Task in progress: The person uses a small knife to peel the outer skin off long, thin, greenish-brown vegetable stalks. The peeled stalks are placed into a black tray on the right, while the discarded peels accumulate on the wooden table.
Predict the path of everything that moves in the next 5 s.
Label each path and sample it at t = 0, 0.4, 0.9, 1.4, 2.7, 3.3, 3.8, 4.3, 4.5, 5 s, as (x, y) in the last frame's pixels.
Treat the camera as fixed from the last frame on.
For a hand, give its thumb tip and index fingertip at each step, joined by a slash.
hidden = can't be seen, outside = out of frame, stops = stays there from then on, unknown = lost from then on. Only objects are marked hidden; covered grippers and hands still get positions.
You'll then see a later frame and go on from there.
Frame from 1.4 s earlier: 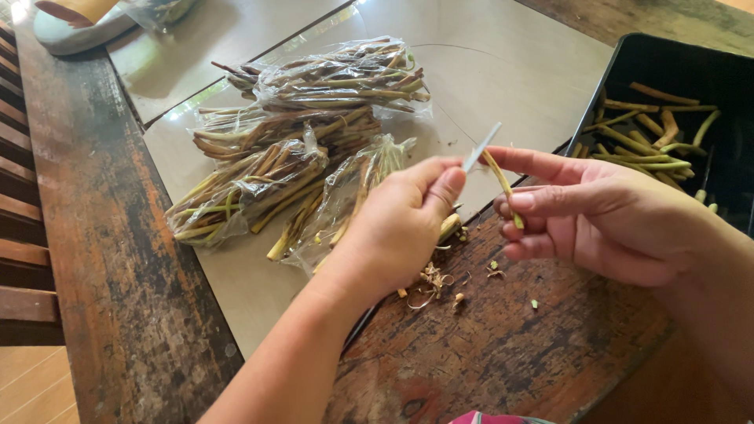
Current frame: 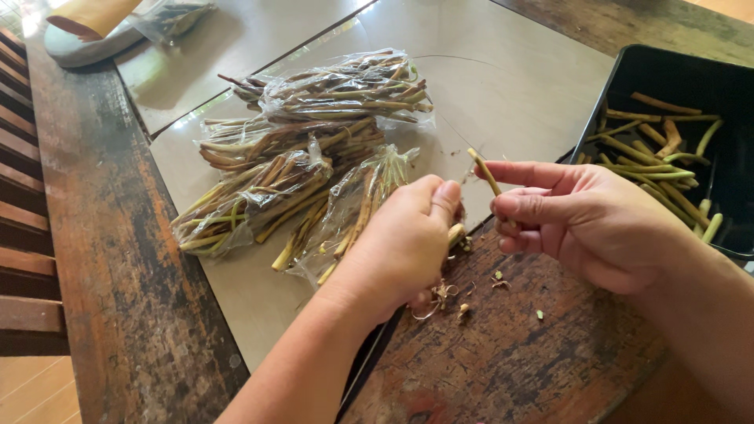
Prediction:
small knife with black handle: (454, 198) (454, 199) (485, 191) (456, 196) (465, 182) (455, 185) (400, 304) (459, 176) (464, 179) (473, 168)
short greenish-brown vegetable stalk: (492, 185) (494, 185) (495, 182) (494, 182) (492, 187) (493, 186) (497, 181) (503, 177) (499, 180) (498, 170)
left hand: (462, 176)/(465, 218) (463, 182)/(465, 221) (487, 181)/(479, 215) (463, 178)/(460, 211) (475, 164)/(472, 203) (472, 165)/(470, 202) (465, 153)/(456, 171) (448, 198)/(435, 181) (451, 202)/(440, 182) (476, 187)/(456, 186)
right hand: (513, 195)/(484, 173) (508, 195)/(483, 170) (508, 192)/(486, 171) (500, 199)/(486, 164) (501, 204)/(487, 165) (500, 203)/(486, 167) (507, 196)/(491, 163) (523, 190)/(498, 158) (520, 192)/(493, 166) (517, 184)/(491, 159)

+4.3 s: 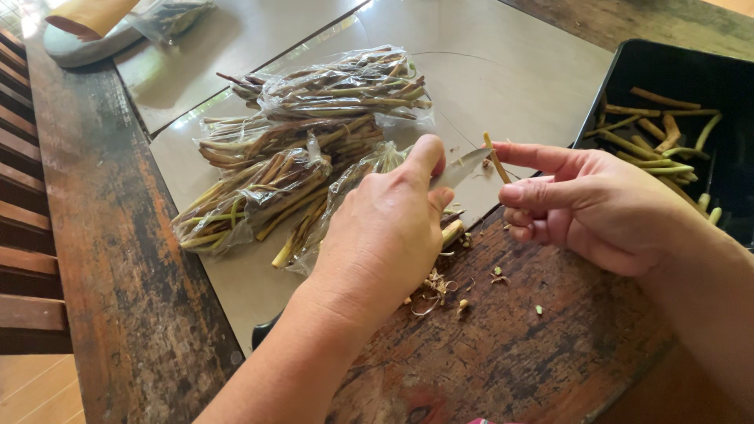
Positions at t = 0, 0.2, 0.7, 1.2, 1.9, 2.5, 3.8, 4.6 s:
small knife with black handle: (457, 172) (462, 175) (471, 164) (478, 173) (469, 167) (439, 139) (475, 186) (377, 311)
short greenish-brown vegetable stalk: (502, 173) (498, 176) (497, 167) (490, 169) (487, 170) (477, 181) (513, 137) (496, 150)
left hand: (446, 194)/(433, 178) (449, 199)/(439, 179) (473, 183)/(454, 183) (445, 209)/(448, 199) (444, 206)/(453, 171) (452, 184)/(439, 179) (472, 204)/(485, 162) (437, 170)/(444, 138)
right hand: (522, 186)/(497, 154) (519, 188)/(492, 162) (516, 180)/(490, 155) (503, 180)/(479, 156) (496, 180)/(478, 168) (500, 187)/(487, 185) (522, 143)/(496, 137) (505, 158)/(489, 148)

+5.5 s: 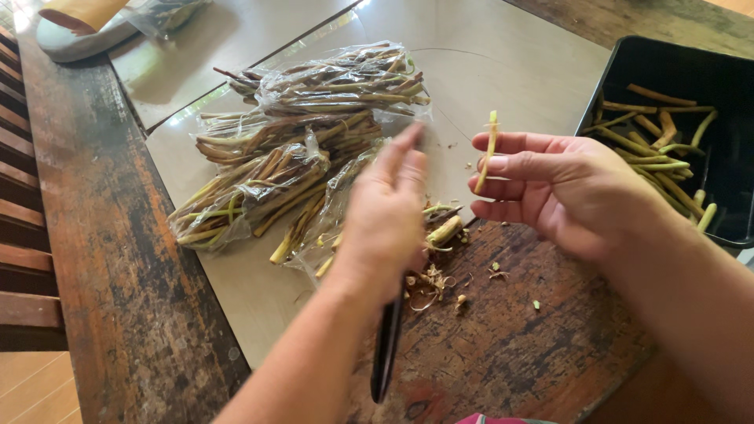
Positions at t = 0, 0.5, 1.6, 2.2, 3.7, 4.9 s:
small knife with black handle: (392, 304) (484, 172) (478, 184) (458, 187) (458, 189) (453, 199)
short greenish-brown vegetable stalk: (489, 153) (490, 152) (484, 182) (489, 186) (473, 171) (476, 170)
left hand: (418, 150)/(423, 123) (474, 180)/(468, 165) (461, 190)/(456, 217) (446, 189)/(442, 213) (447, 203)/(447, 197) (447, 196)/(446, 204)
right hand: (499, 155)/(477, 146) (509, 159)/(479, 150) (501, 184)/(469, 160) (501, 189)/(467, 172) (473, 186)/(458, 173) (480, 180)/(458, 167)

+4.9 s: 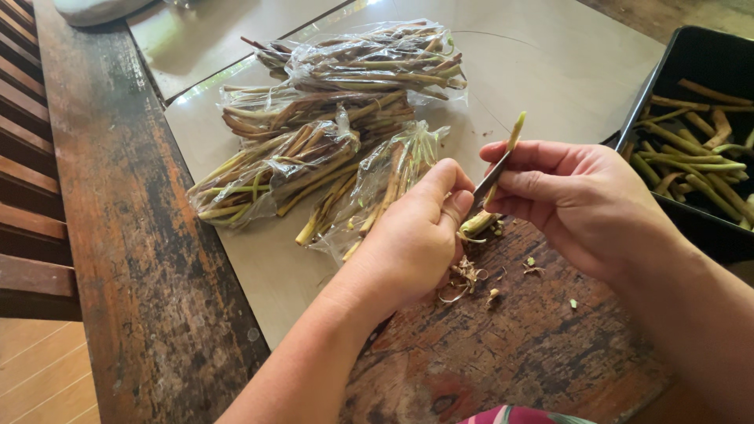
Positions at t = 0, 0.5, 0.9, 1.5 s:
small knife with black handle: (484, 187) (484, 186) (484, 186) (499, 174)
left hand: (479, 184)/(477, 192) (469, 198)/(472, 209) (467, 199)/(469, 210) (494, 186)/(504, 159)
right hand: (511, 170)/(487, 155) (514, 164)/(492, 152) (516, 166)/(492, 152) (520, 159)/(503, 143)

